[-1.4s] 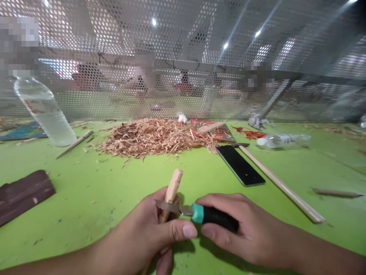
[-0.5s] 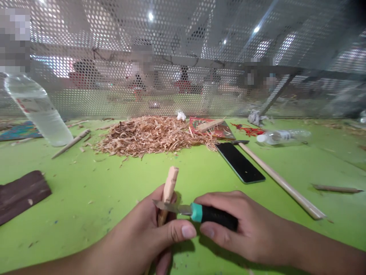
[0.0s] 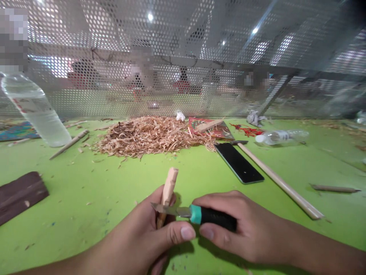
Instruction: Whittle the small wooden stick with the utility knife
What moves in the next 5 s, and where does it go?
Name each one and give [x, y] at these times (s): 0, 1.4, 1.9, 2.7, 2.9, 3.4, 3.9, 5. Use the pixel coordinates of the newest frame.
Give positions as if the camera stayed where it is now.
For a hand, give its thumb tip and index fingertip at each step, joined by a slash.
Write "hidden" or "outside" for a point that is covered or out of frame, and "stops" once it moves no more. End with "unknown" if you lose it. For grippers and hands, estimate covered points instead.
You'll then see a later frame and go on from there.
left hand: [202, 225]/[178, 220] [198, 214]/[183, 225] [196, 211]/[180, 217] [203, 219]/[190, 214] [206, 218]/[188, 217] [204, 221]/[190, 215] [203, 219]/[190, 216] [202, 222]/[191, 210]
right hand: [197, 234]/[203, 233] [194, 233]/[188, 221] [194, 227]/[186, 209] [195, 232]/[199, 240] [196, 236]/[202, 245] [195, 230]/[198, 238] [192, 231]/[193, 236] [193, 232]/[185, 215]

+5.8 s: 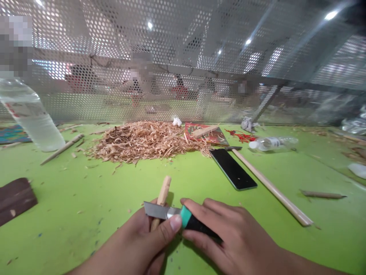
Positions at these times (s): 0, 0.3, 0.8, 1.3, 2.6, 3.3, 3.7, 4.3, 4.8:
small carved wooden stick: [160, 206] [160, 207] [161, 207] [161, 208] [164, 213] [163, 213] [163, 214] [163, 219] [174, 218]
black and teal utility knife: [193, 222] [194, 227] [194, 226] [196, 230] [206, 242] [203, 243] [207, 243] [215, 218] [215, 216]
left hand: [190, 215]/[174, 237] [195, 231]/[174, 232] [189, 219]/[174, 234] [198, 234]/[179, 235] [187, 215]/[186, 242] [189, 214]/[187, 227] [190, 221]/[189, 237] [163, 195]/[176, 230] [180, 222]/[188, 213]
right hand: [187, 232]/[179, 209] [185, 241]/[182, 237] [188, 234]/[180, 208] [187, 244]/[189, 249] [188, 210]/[187, 260] [186, 225]/[219, 272] [189, 212]/[187, 265] [201, 193]/[184, 221] [201, 191]/[184, 215]

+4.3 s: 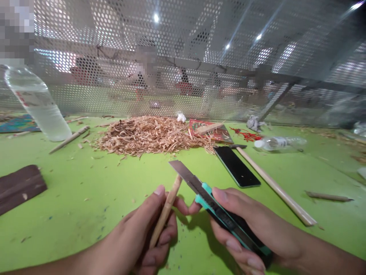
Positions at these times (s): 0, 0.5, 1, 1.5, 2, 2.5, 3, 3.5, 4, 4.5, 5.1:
small carved wooden stick: [166, 210] [177, 210] [178, 219] [169, 201] [168, 200] [167, 198] [167, 198] [168, 202] [169, 203] [169, 203] [170, 208]
black and teal utility knife: [218, 212] [219, 210] [216, 210] [209, 203] [201, 215] [199, 215] [201, 215] [205, 215] [205, 224] [212, 236] [217, 212]
left hand: [166, 188]/[179, 221] [183, 213]/[191, 206] [182, 217]/[192, 228] [189, 210]/[184, 212] [191, 209]/[178, 226] [188, 206]/[179, 231] [193, 217]/[175, 234] [191, 206]/[176, 231] [193, 210]/[182, 235] [198, 213]/[192, 232] [194, 214]/[189, 217]
right hand: [205, 187]/[187, 213] [206, 185]/[187, 207] [206, 192]/[194, 219] [198, 212]/[202, 216] [192, 227]/[193, 226] [190, 224]/[187, 209] [192, 226]/[189, 225] [191, 230]/[204, 246] [193, 222]/[213, 248] [192, 209]/[193, 248] [204, 196]/[189, 220]

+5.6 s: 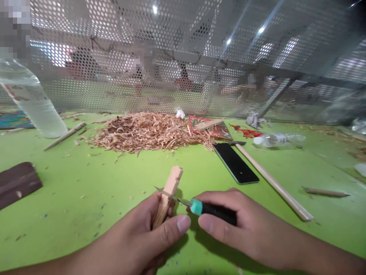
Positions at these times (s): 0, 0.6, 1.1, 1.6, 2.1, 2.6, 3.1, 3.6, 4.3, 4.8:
black and teal utility knife: [204, 209] [204, 214] [210, 232] [211, 232] [204, 218] [203, 218] [202, 217] [203, 217] [200, 216] [198, 213]
left hand: [195, 216]/[174, 229] [193, 211]/[177, 229] [193, 207]/[188, 241] [197, 213]/[190, 242] [197, 222]/[172, 232] [197, 220]/[176, 230] [197, 218]/[178, 228] [196, 220]/[179, 227] [196, 210]/[171, 231] [189, 203]/[171, 230]
right hand: [192, 223]/[201, 232] [191, 230]/[209, 240] [194, 209]/[193, 251] [191, 208]/[193, 254] [193, 235]/[195, 233] [191, 234]/[200, 240] [191, 232]/[202, 239] [192, 233]/[203, 239] [190, 230]/[203, 237] [186, 228]/[199, 234]

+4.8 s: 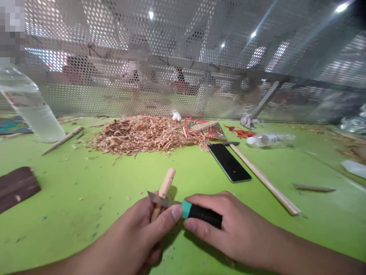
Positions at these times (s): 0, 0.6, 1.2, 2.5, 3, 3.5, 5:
left hand: [183, 201]/[167, 228] [183, 200]/[165, 216] [181, 199]/[173, 225] [183, 212]/[171, 224] [189, 214]/[172, 227] [192, 219]/[171, 224] [184, 203]/[175, 219]
right hand: [182, 225]/[194, 231] [181, 221]/[189, 222] [183, 215]/[192, 237] [186, 234]/[201, 245] [185, 230]/[194, 240] [185, 243]/[202, 242] [181, 223]/[180, 214]

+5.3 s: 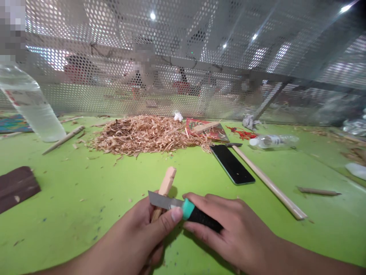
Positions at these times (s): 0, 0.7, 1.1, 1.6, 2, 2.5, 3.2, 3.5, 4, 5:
black and teal utility knife: [194, 213] [213, 214] [206, 195] [203, 207] [200, 215] [198, 217] [204, 233] [203, 233] [198, 221] [196, 217]
right hand: [184, 225]/[181, 206] [200, 198]/[190, 229] [190, 206]/[206, 217] [188, 219]/[197, 227] [186, 238]/[206, 244] [183, 232]/[197, 244] [187, 208]/[180, 252] [188, 213]/[181, 253] [185, 239]/[192, 244] [187, 229]/[186, 216]

